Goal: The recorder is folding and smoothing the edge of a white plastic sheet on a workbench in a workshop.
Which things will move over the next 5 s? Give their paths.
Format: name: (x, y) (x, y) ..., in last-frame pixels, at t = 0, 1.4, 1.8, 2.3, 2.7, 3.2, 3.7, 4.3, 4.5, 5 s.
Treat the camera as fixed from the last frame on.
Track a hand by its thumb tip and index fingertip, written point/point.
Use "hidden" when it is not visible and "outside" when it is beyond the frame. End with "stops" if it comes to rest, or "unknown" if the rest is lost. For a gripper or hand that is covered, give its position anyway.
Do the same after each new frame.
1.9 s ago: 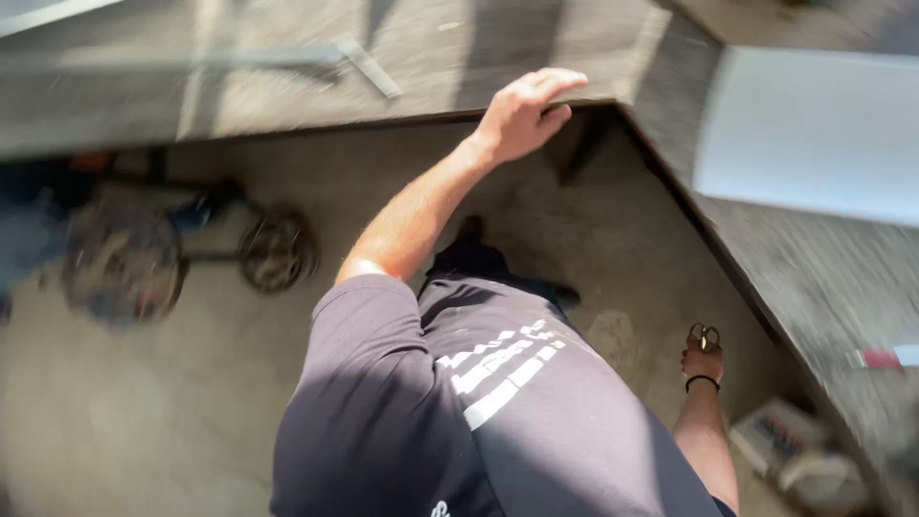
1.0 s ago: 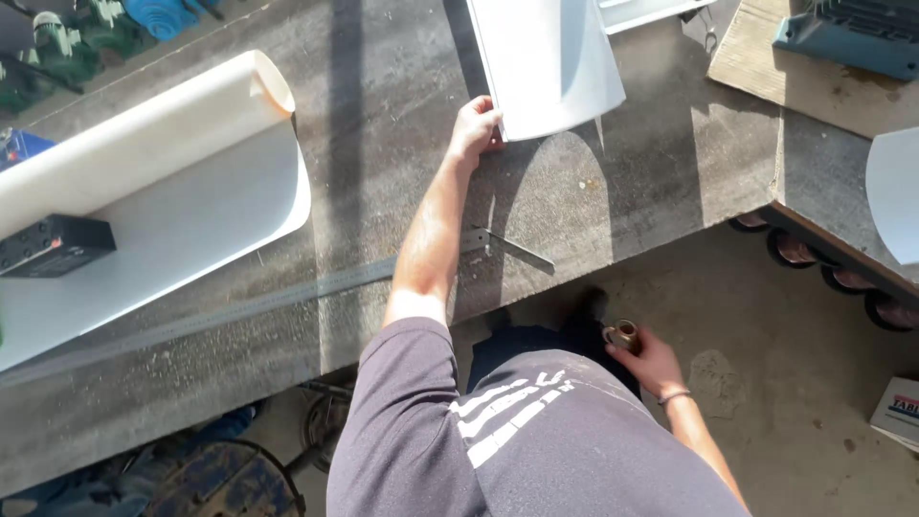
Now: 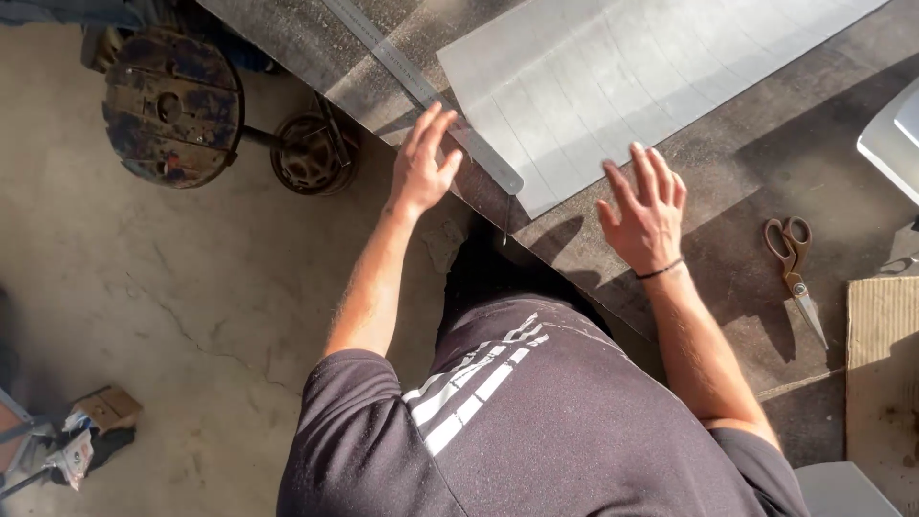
long white plastic sheet: (632, 79) hidden hidden hidden hidden outside (373, 412) (326, 393) (323, 400) (327, 402)
long steel ruler: (395, 65) outside outside outside outside hidden hidden hidden hidden hidden
short thin metal strip: (507, 220) (507, 220) (546, 222) (604, 225) (655, 228) hidden hidden hidden hidden hidden
left hand: (457, 153)/(452, 112) (530, 100)/(541, 55) (521, 218)/(520, 210) (664, 233)/(668, 226) (643, 216)/(658, 207) (397, 398)/(424, 391) (306, 436)/(323, 430) (304, 404)/(309, 404) (304, 409)/(307, 411) (303, 411)/(301, 413)

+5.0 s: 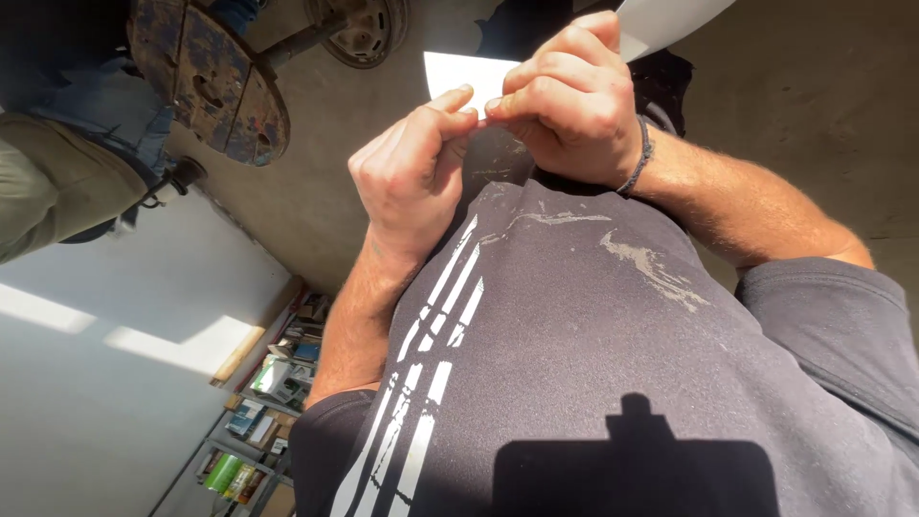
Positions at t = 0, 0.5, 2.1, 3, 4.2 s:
long white plastic sheet: (495, 79) (281, 22) outside outside outside
left hand: (473, 121)/(465, 120) (215, 87)/(247, 116) outside outside outside
right hand: (474, 109)/(496, 108) outside unknown

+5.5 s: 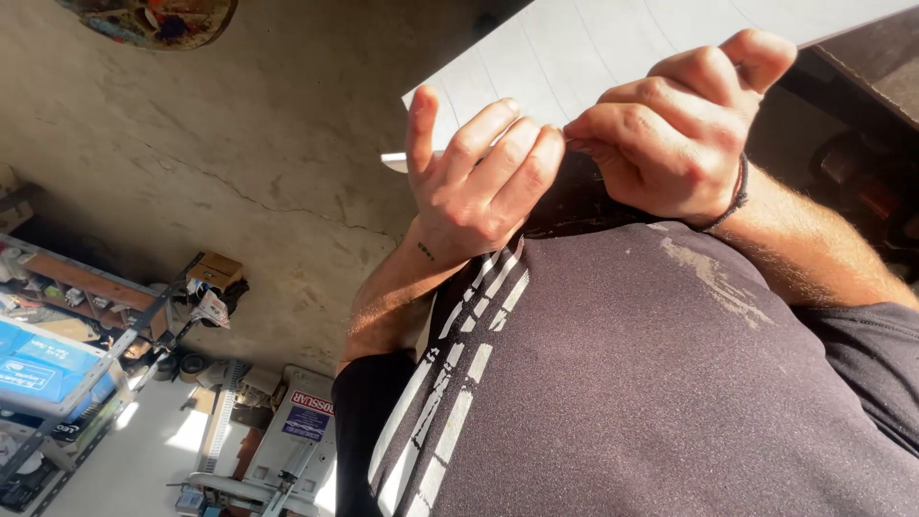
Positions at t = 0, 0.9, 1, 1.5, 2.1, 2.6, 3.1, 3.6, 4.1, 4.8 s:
long white plastic sheet: (646, 36) (647, 33) (637, 36) (653, 48) (620, 68) (590, 64) (576, 63) (608, 43) (595, 38) (611, 44)
left hand: (557, 129)/(561, 123) (562, 127)/(563, 127) (540, 125)/(537, 133) (580, 122)/(585, 124) (538, 156)/(538, 160) (504, 166)/(496, 171) (532, 142)/(532, 148) (567, 131)/(564, 117) (558, 120)/(562, 124) (563, 115)/(564, 118)
right hand: (590, 96)/(573, 116) (574, 101)/(590, 115) (595, 99)/(590, 94) (604, 114)/(604, 121) (566, 142)/(602, 138) (568, 143)/(580, 121) (570, 105)/(574, 113) (594, 109)/(586, 113) (580, 112)/(601, 98) (582, 104)/(589, 98)

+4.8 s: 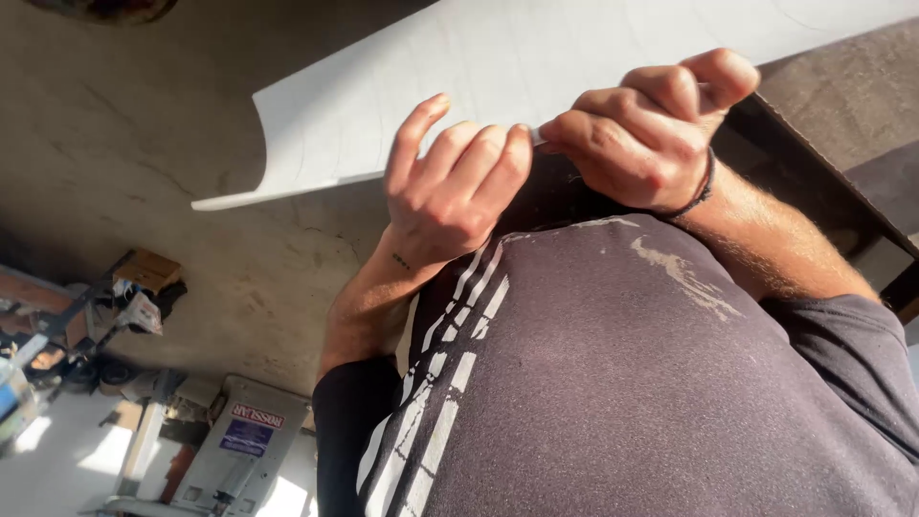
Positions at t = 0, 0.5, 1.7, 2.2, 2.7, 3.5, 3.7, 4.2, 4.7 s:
long white plastic sheet: (567, 60) (574, 75) (510, 124) (490, 133) (467, 128) (448, 119) (441, 122) (452, 136) (440, 128)
left hand: (521, 126)/(521, 128) (532, 136)/(528, 127) (481, 182)/(488, 193) (472, 173)/(456, 163) (423, 200)/(422, 203) (413, 189)/(413, 177) (393, 184)/(394, 193) (457, 171)/(448, 177) (457, 180)/(456, 175)
right hand: (539, 116)/(546, 111) (549, 136)/(543, 132) (513, 174)/(526, 162) (504, 189)/(516, 168) (474, 194)/(482, 162) (434, 173)/(480, 137) (450, 164)/(461, 106) (483, 164)/(484, 152) (470, 159)/(481, 156)

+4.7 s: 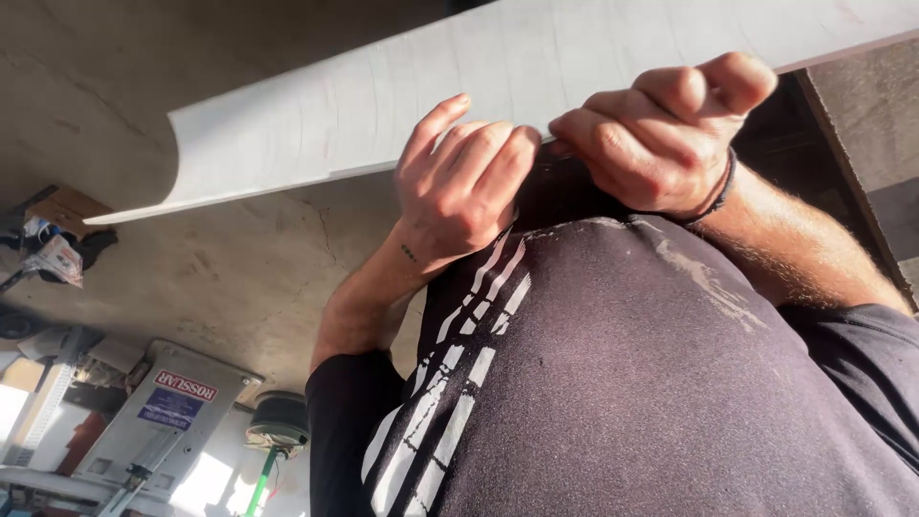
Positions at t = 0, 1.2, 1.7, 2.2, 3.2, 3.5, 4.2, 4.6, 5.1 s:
long white plastic sheet: (524, 75) (365, 136) (361, 134) (453, 153) (548, 306) (548, 332) (576, 334) (569, 328) (571, 320)
left hand: (531, 137)/(528, 132) (333, 186)/(324, 182) (353, 156)/(351, 160) (416, 176)/(424, 171) (553, 337)/(573, 334) (548, 355)/(561, 360) (568, 356)/(573, 355) (564, 357)/(570, 348) (572, 354)/(570, 351)
right hand: (551, 116)/(562, 114) (368, 160)/(347, 142) (375, 149)/(387, 153) (452, 159)/(448, 159) (562, 345)/(558, 340) (558, 361)/(557, 356) (582, 352)/(580, 354) (574, 348)/(574, 354) (580, 341)/(579, 353)

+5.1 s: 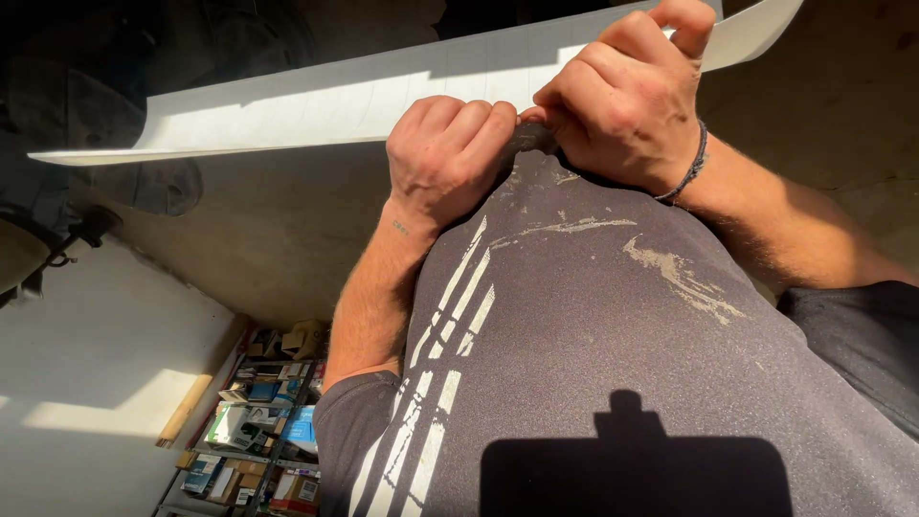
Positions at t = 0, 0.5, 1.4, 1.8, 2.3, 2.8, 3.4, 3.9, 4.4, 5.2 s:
long white plastic sheet: (424, 83) (417, 106) (363, 95) (389, 96) (407, 94) (424, 97) (487, 64) (524, 53) (542, 24) (472, 1)
left hand: (522, 111)/(504, 113) (485, 130)/(475, 145) (531, 115)/(526, 124) (523, 120)/(507, 126) (551, 110)/(550, 114) (531, 102)/(536, 106) (586, 111)/(593, 99) (623, 101)/(630, 89) (601, 84)/(621, 59) (340, 56)/(344, 16)
right hand: (521, 80)/(552, 95) (542, 116)/(560, 76) (534, 111)/(595, 102) (581, 108)/(584, 89) (567, 92)/(582, 102) (557, 103)/(611, 79) (625, 96)/(622, 95) (643, 73)/(678, 83) (617, 68)/(702, 55) outside

